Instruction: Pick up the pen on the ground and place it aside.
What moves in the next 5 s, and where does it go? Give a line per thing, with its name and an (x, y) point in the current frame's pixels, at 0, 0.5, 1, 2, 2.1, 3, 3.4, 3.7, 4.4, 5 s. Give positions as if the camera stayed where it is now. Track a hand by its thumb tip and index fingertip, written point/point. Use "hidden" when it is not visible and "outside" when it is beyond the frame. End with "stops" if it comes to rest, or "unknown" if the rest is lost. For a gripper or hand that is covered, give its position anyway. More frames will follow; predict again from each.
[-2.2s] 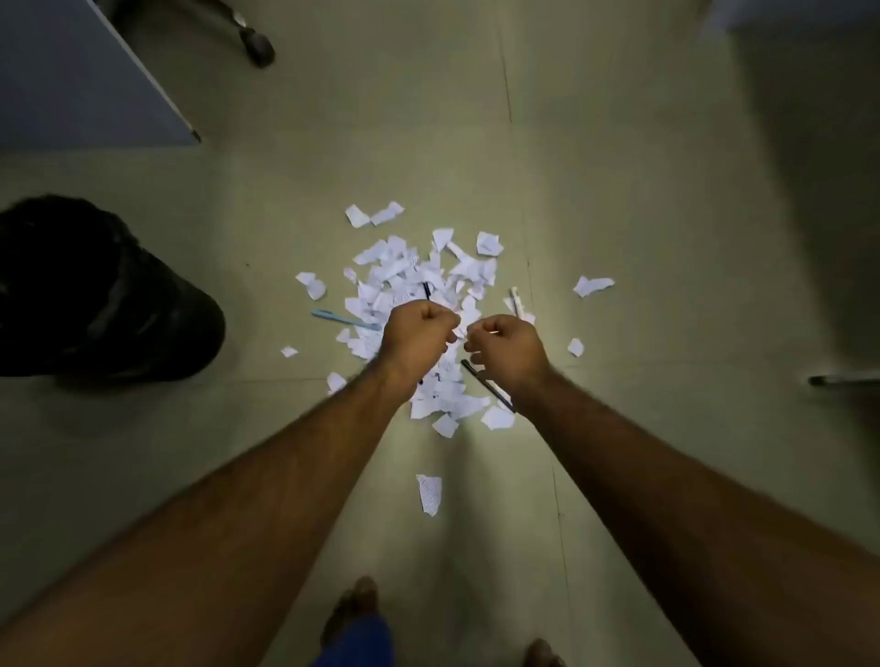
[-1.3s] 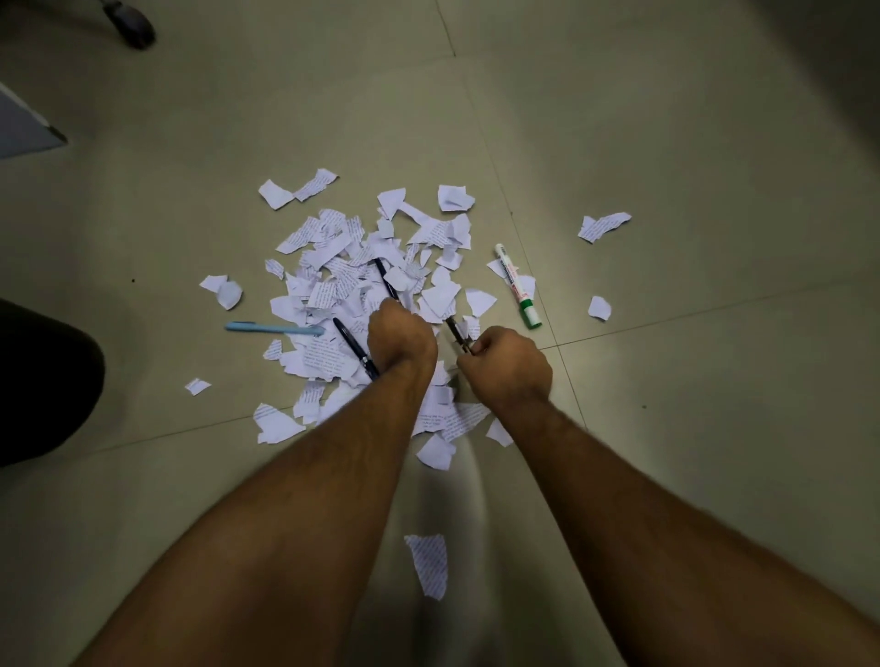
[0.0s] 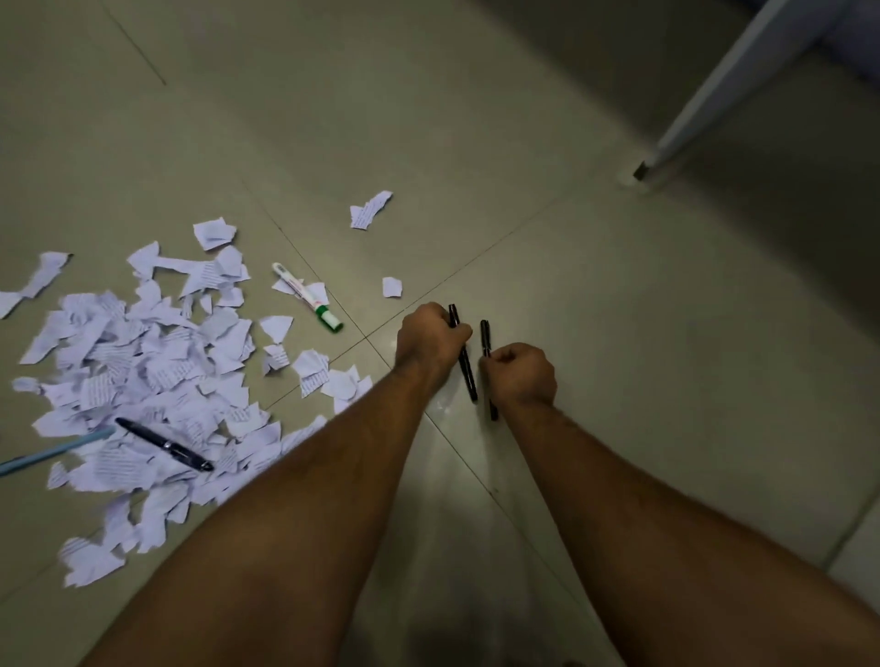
slim black pen: (488, 369) (477, 349) stops
black pen with metal band: (462, 353) (452, 335) stops
glossy black pen with silver trim: (164, 444) (164, 444) (124, 431) (351, 358) (409, 369) (436, 345) stops
white and green marker: (307, 297) (307, 297) (290, 308) (406, 356) (458, 357) stops
light blue pen: (55, 451) (55, 451) (55, 451) (55, 451) (55, 451) (55, 451) (55, 451) (41, 457) (117, 407) (461, 321)
left hand: (467, 328)/(454, 336) (309, 318)/(297, 318) (175, 389)/(165, 390) (369, 382)/(356, 394) (419, 384)/(409, 392) (249, 394)/(254, 402) (135, 484)/(82, 483) (167, 480)/(106, 473) (164, 475)/(113, 463) (413, 415)/(386, 343)
right hand: (484, 356)/(490, 354) (344, 315)/(347, 307) (289, 328)/(289, 314) (393, 372)/(400, 360) (454, 373)/(459, 362) (302, 363)/(308, 362) (78, 443)/(90, 422) (66, 464)/(69, 434) (121, 414)/(137, 410) (471, 338)/(472, 345)

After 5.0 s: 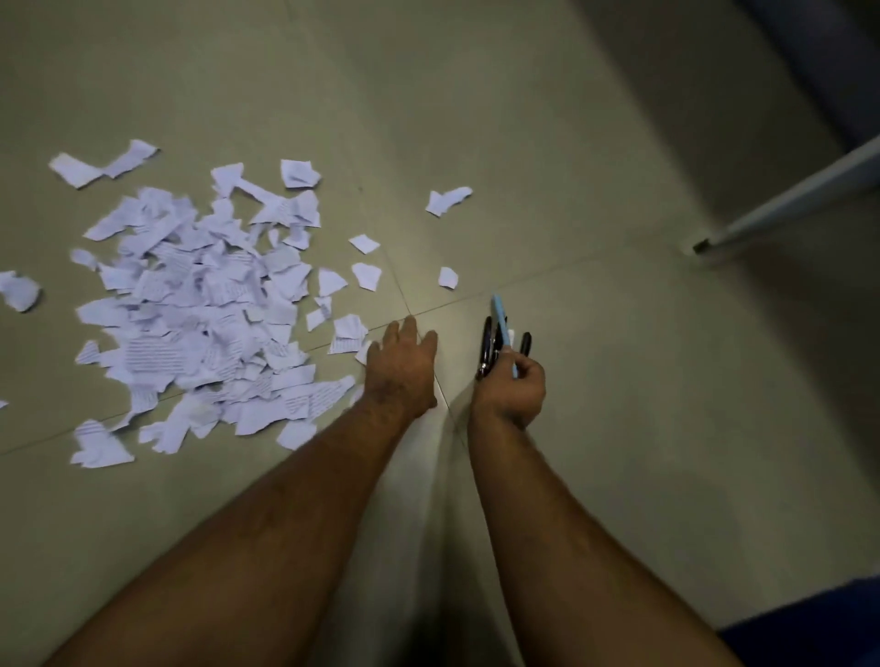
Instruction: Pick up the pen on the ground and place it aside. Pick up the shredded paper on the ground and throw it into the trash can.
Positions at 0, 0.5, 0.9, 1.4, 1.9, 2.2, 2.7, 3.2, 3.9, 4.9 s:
light blue pen: (505, 330) (481, 339) stops
torn white paper scraps: (204, 314) (204, 314) (204, 314) (204, 314) (204, 314) (204, 314) (204, 314) (218, 318) (164, 293) outside
left hand: (434, 402)/(428, 328) (420, 377)/(406, 330) (20, 276)/outside outside outside outside (110, 331)/(112, 287) (230, 402)/(206, 308) (98, 303)/(116, 291) outside
right hand: (511, 349)/(509, 356) (457, 345)/(476, 335) (142, 290)/(144, 274) outside outside outside (158, 264)/(182, 240) (228, 386)/(224, 292) (191, 278)/(192, 278) outside

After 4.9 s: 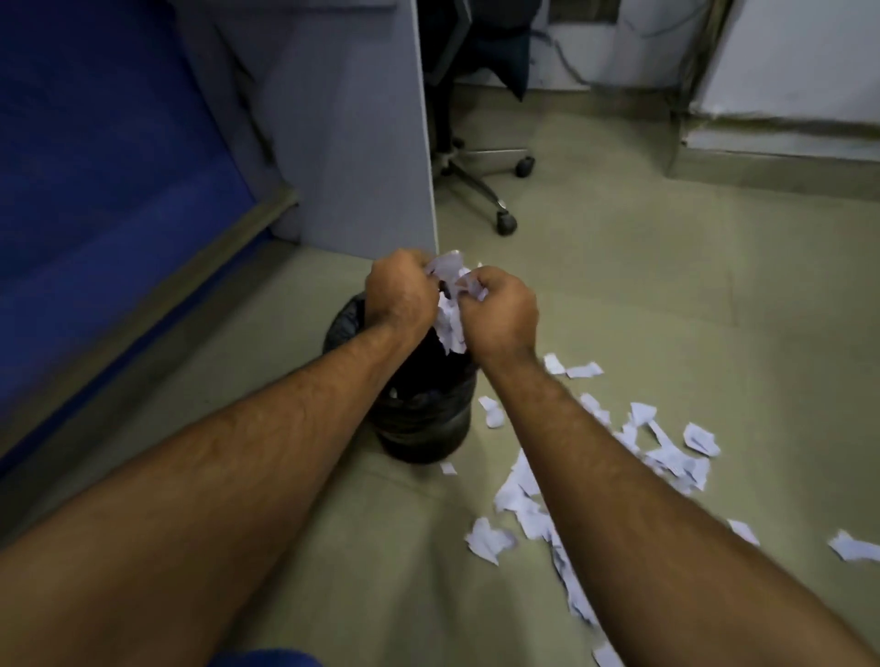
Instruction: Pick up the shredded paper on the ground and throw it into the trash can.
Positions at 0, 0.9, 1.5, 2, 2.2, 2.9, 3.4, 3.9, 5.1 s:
torn white paper scraps: (452, 293) (590, 508) (606, 562) (584, 538) (587, 523) (441, 314) (569, 488) (569, 488) (650, 605)
left hand: (423, 269)/(424, 282) (573, 358)/(573, 360) (600, 608)/(603, 536) (583, 544)/(572, 525) (568, 495)/(573, 499) (423, 304)/(417, 324) (473, 334)/(486, 317) (558, 424)/(577, 413) (627, 646)/(638, 605)
right hand: (467, 290)/(460, 286) (600, 356)/(596, 344) (591, 608)/(629, 551) (597, 551)/(593, 543) (613, 525)/(608, 529) (449, 308)/(454, 313) (507, 333)/(497, 304) (602, 442)/(594, 425) (644, 624)/(678, 604)

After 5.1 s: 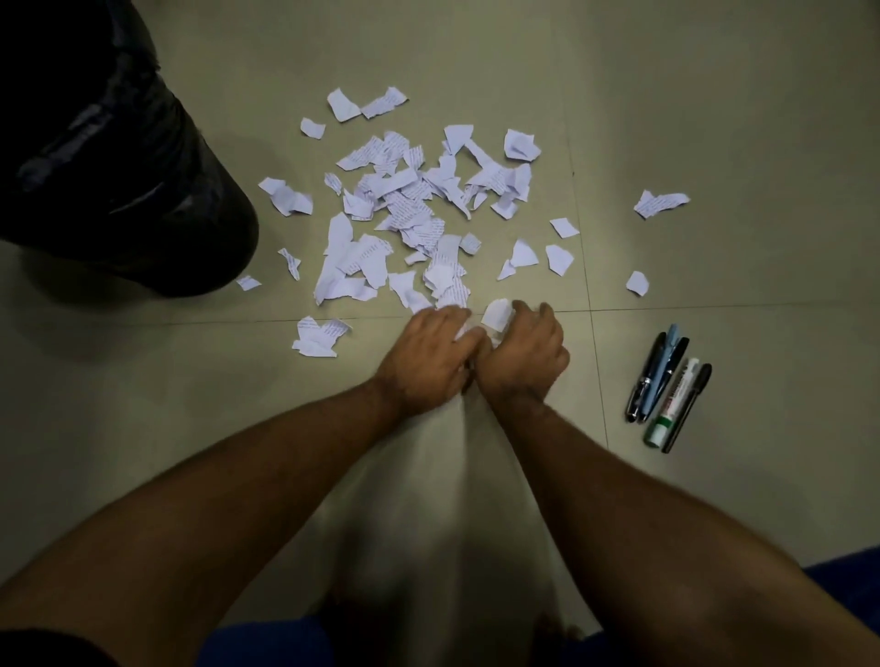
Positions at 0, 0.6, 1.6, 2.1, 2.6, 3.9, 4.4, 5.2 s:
torn white paper scraps: (481, 327) (435, 227) (437, 219) (411, 225) (410, 224) (416, 220) (418, 223) (439, 236)
left hand: (469, 370)/(475, 333) (505, 282)/(490, 220) (456, 267)/(428, 200) (383, 286)/(358, 260) (412, 265)/(371, 236) (379, 193)/(340, 172) (400, 123)/(360, 95) (519, 180)/(507, 188)
right hand: (485, 346)/(513, 317) (545, 253)/(583, 226) (499, 262)/(532, 233) (432, 267)/(467, 239) (447, 255)/(483, 217) (440, 234)/(479, 207) (435, 234)/(481, 199) (463, 235)/(502, 207)

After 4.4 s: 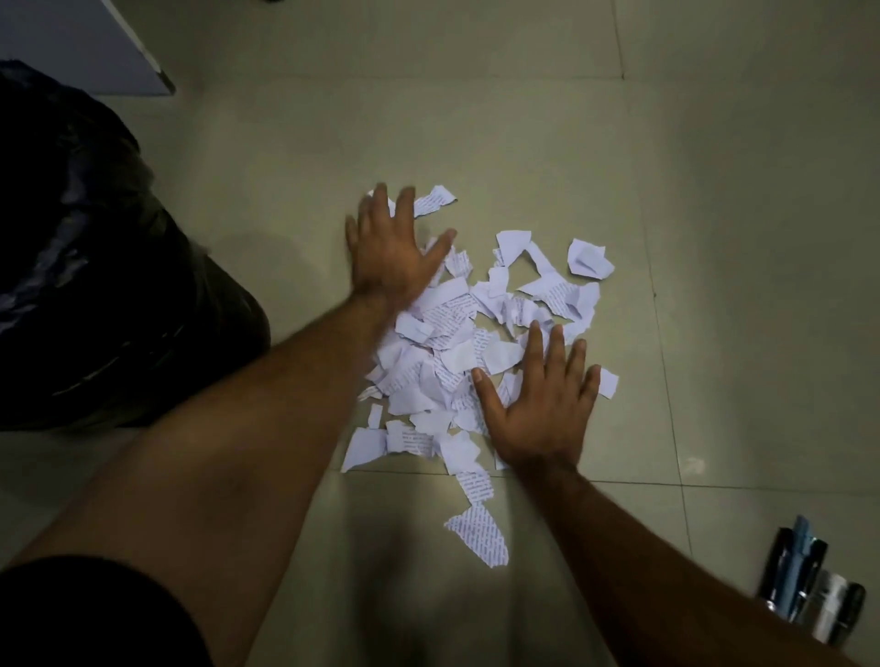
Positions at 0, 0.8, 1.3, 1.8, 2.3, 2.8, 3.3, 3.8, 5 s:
torn white paper scraps: (461, 344) (480, 354) (465, 362) (467, 384) (462, 369) (345, 206) outside (304, 567) (460, 425)
left hand: (447, 231)/(403, 195) (594, 315)/(572, 309) (465, 435)/(459, 312) (455, 415)/(455, 376) (402, 370)/(421, 355) (218, 211)/(250, 199) outside outside (463, 466)/(432, 349)
right hand: (482, 371)/(541, 326) (517, 372)/(568, 339) (480, 404)/(525, 338) (479, 419)/(477, 396) (504, 392)/(499, 401) (397, 262)/(394, 280) outside outside (479, 431)/(483, 373)

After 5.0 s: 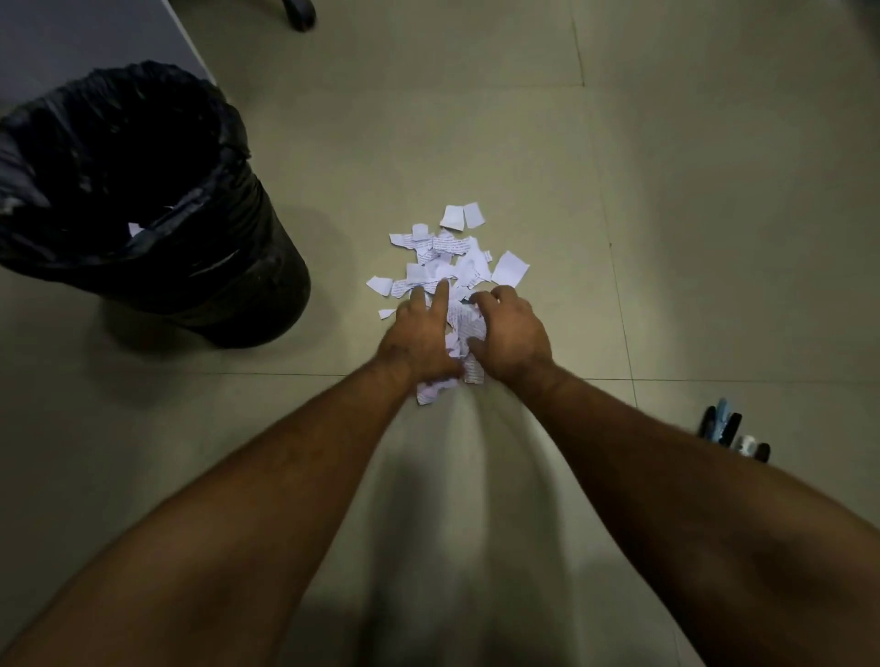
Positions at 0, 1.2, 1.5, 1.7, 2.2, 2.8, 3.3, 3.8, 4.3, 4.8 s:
torn white paper scraps: (461, 327) (444, 340) (423, 241) (335, 134) (75, 115) (403, 297) (443, 323) (465, 297) (461, 311) (456, 333)
left hand: (464, 364)/(438, 278) (417, 355)/(418, 356) (387, 264)/(392, 273) (316, 158)/(314, 166) (97, 149)/(82, 124) (300, 111)/(305, 81) (465, 412)/(447, 329) (450, 318)/(449, 273) (449, 328)/(452, 275) (446, 344)/(446, 327)
right hand: (475, 337)/(477, 295) (462, 349)/(461, 342) (433, 262)/(432, 249) (343, 158)/(339, 133) (77, 146)/(113, 83) (341, 76)/(323, 66) (472, 399)/(490, 342) (481, 302)/(505, 260) (456, 328)/(464, 271) (468, 339)/(466, 335)

